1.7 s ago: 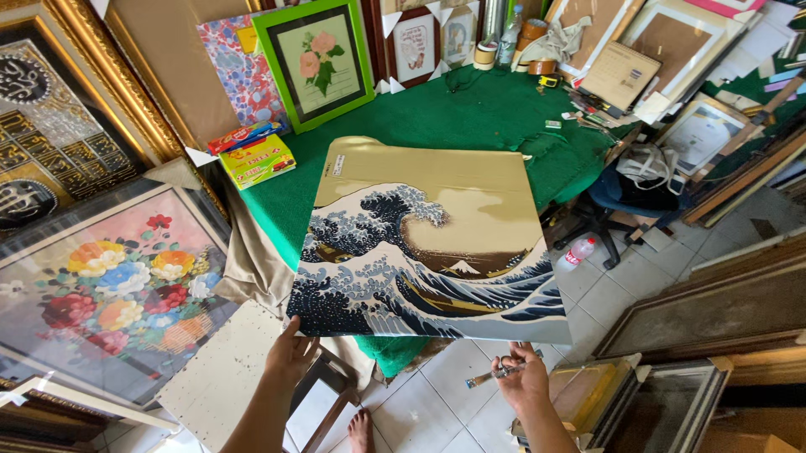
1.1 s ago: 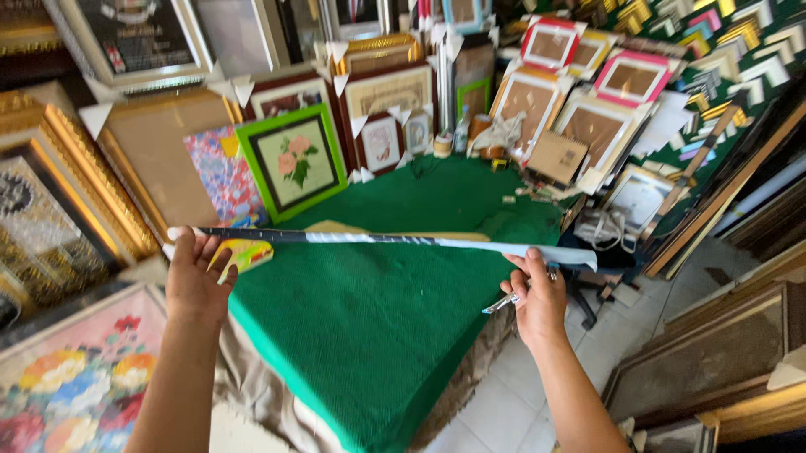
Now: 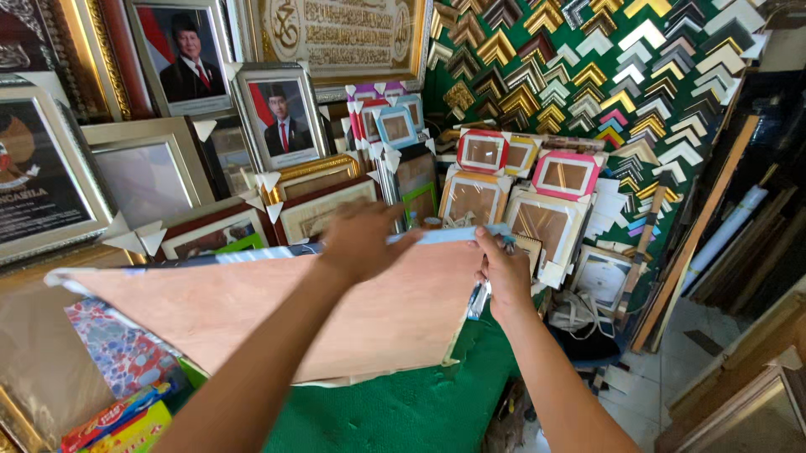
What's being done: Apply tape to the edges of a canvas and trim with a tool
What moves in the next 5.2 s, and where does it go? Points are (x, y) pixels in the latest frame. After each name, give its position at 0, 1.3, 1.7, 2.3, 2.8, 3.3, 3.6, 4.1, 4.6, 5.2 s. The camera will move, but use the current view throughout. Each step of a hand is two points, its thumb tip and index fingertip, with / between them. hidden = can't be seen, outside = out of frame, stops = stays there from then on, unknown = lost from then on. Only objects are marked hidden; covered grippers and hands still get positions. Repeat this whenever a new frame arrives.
board covered with a wave-print canvas: (330, 317) (302, 287) (297, 281) (290, 285) (285, 292) (284, 288) (295, 297) (299, 277) stops
metal stapler with blue tips: (480, 294) (469, 269) (476, 266) (474, 217) (466, 216) (486, 265) (489, 262) (504, 213) (496, 207) (513, 215)
left hand: (423, 233)/(409, 211) (451, 208)/(443, 216) (451, 209)/(447, 215) (451, 211)/(452, 207) (454, 217)/(449, 218) (448, 212)/(452, 211) (471, 225)/(472, 210) (468, 198)/(474, 202) stops
right hand: (477, 226)/(489, 246) (460, 209)/(467, 219) (483, 219)/(466, 227) (466, 223)/(479, 216) (461, 227)/(475, 227) (487, 213)/(485, 222) (485, 198)/(487, 217) (504, 206)/(482, 189) (487, 200)/(493, 201) (495, 207)/(496, 206)

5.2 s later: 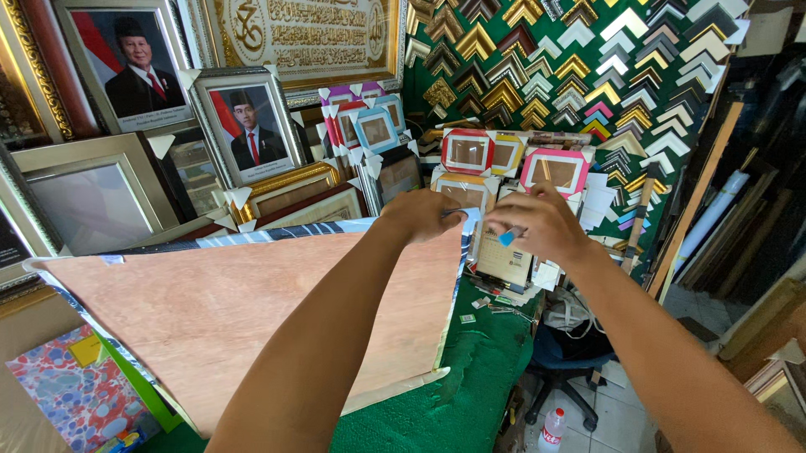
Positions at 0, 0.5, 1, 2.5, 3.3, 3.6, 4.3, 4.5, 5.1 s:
metal stapler with blue tips: (511, 233) (490, 228) (487, 218) (497, 218) (497, 276) (484, 225) (475, 220) (488, 256) (475, 282)
left hand: (461, 216)/(465, 213) (460, 213)/(462, 216) (463, 213)/(463, 210) (465, 217)/(464, 218) (465, 215)/(464, 216) (464, 217)/(465, 215) (468, 224)/(460, 227) (463, 221)/(458, 223) (444, 229)/(452, 213)
right hand: (490, 224)/(492, 223) (481, 208)/(479, 212) (476, 213)/(480, 212) (474, 219)/(478, 213) (495, 222)/(497, 241) (475, 230)/(482, 225) (464, 228)/(479, 233) (479, 229)/(476, 242) (482, 229)/(483, 253)

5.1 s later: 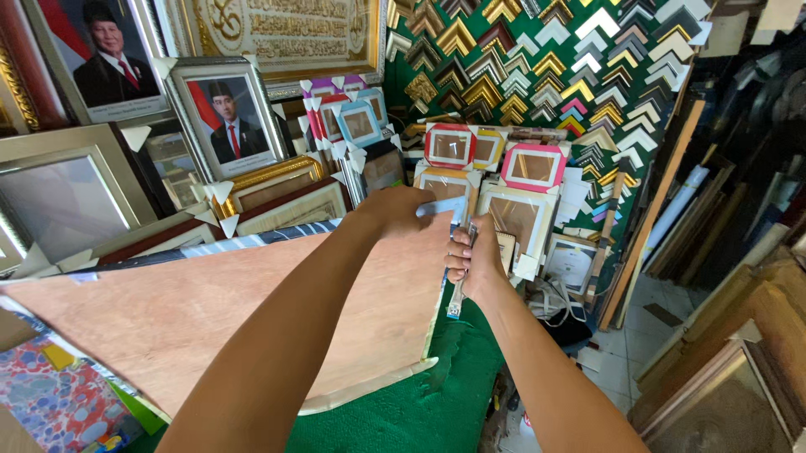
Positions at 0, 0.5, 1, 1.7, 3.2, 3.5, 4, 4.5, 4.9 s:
board covered with a wave-print canvas: (252, 321) (280, 329) (295, 346) (277, 389) (276, 369) (276, 370) (278, 368) (270, 385) (277, 382)
metal stapler with blue tips: (462, 271) (456, 217) (446, 186) (214, 268) (222, 276) (222, 281) (282, 294) (277, 301) (253, 252)
left hand: (432, 220)/(438, 204) (368, 247)/(364, 228) (226, 265)/(230, 253) (132, 304)/(144, 279) (172, 254)/(191, 250) (214, 238)/(218, 248) (213, 249)/(219, 246) (212, 261)/(218, 246) (217, 266)/(221, 257)
right hand: (468, 219)/(470, 242) (441, 220)/(452, 186) (437, 202)/(449, 186) (195, 266)/(181, 257) (208, 259)/(205, 257) (211, 261)/(203, 259) (257, 250)/(253, 252) (250, 247)/(261, 268) (245, 269)/(256, 259)

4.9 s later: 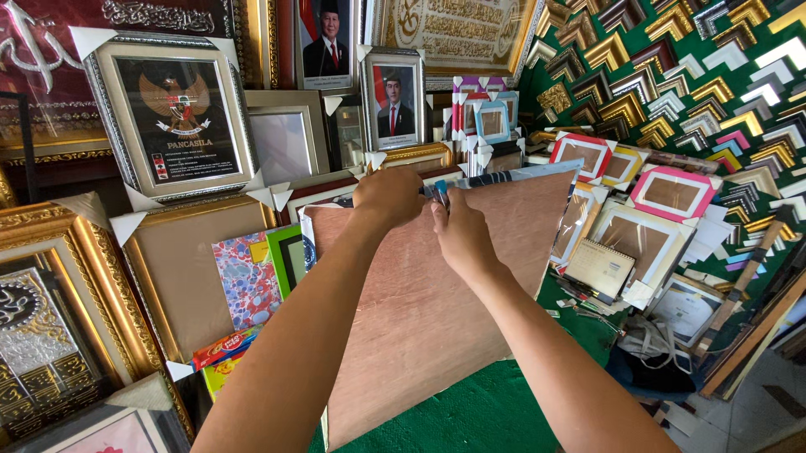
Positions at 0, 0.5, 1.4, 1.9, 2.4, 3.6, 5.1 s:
board covered with a wave-print canvas: (438, 299) (431, 310) (440, 327) (437, 319) (429, 318) (437, 315) (432, 312)
metal stapler with blue tips: (442, 196) (436, 200) (428, 234) (397, 233) (386, 237) (415, 261) (366, 208)
left hand: (418, 200)/(415, 196) (424, 211)/(421, 206) (380, 238)/(390, 225) (351, 227)/(370, 212) (328, 236)/(333, 216) (368, 213)/(374, 199) (324, 223)/(333, 198)
right hand: (435, 208)/(440, 203) (437, 211)/(449, 215) (411, 227)/(407, 217) (390, 221)/(386, 227) (383, 222)/(377, 228) (404, 209)/(408, 233) (349, 226)/(356, 204)

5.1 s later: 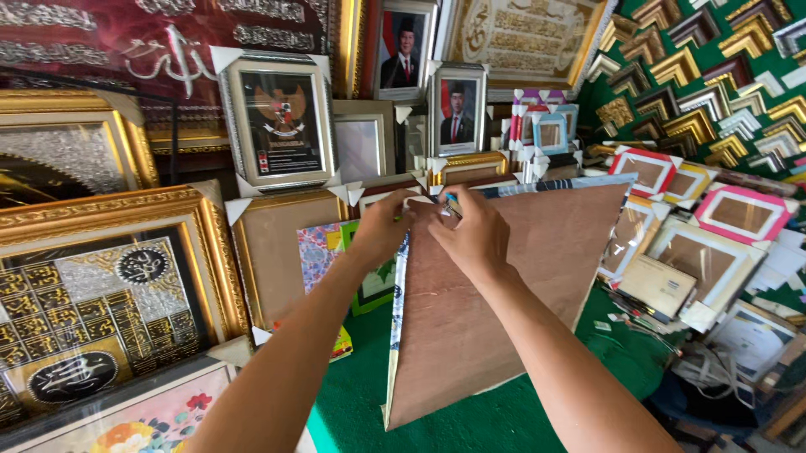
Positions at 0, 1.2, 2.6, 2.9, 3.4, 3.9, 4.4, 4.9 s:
metal stapler with blue tips: (450, 205) (436, 214) (426, 207) (427, 203) (438, 249) (417, 199) (426, 197) (437, 257)
left hand: (411, 216)/(419, 195) (409, 213)/(418, 199) (412, 207)/(419, 197) (411, 210)/(422, 197) (399, 212)/(405, 197) (402, 212)/(402, 208) (406, 209)/(402, 210) (404, 205)/(408, 203)
right hand: (434, 220)/(442, 201) (421, 206)/(420, 204) (418, 220)/(427, 212) (420, 219)/(432, 217) (432, 213)/(432, 220) (418, 203)/(403, 196) (406, 197)/(422, 201) (412, 200)/(417, 209)

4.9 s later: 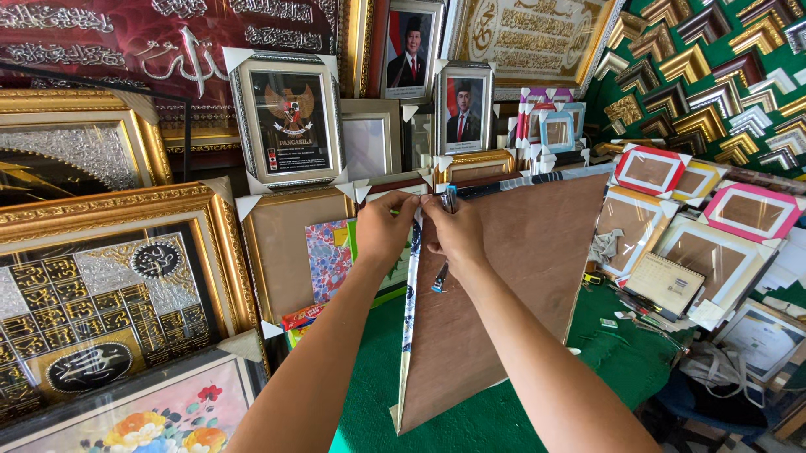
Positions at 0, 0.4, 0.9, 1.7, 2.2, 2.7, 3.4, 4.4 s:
board covered with a wave-print canvas: (504, 294) (504, 295) (502, 296) (508, 291) (508, 292) (506, 293) (507, 295) (532, 320)
metal stapler with blue tips: (446, 252) (437, 220) (439, 252) (445, 253) (449, 258) (440, 209) (429, 207) (547, 293)
left hand: (414, 201)/(418, 199) (409, 198)/(417, 198) (412, 199)/(416, 198) (415, 199)/(414, 201) (417, 199)/(416, 200) (415, 199)/(417, 199) (418, 193)/(423, 205) (510, 268)/(500, 261)
right hand: (421, 196)/(426, 205) (419, 212)/(428, 195) (418, 202)/(421, 211) (442, 201)/(442, 219) (445, 196)/(447, 219) (435, 220)/(439, 206) (427, 220)/(441, 220) (562, 218)/(559, 244)

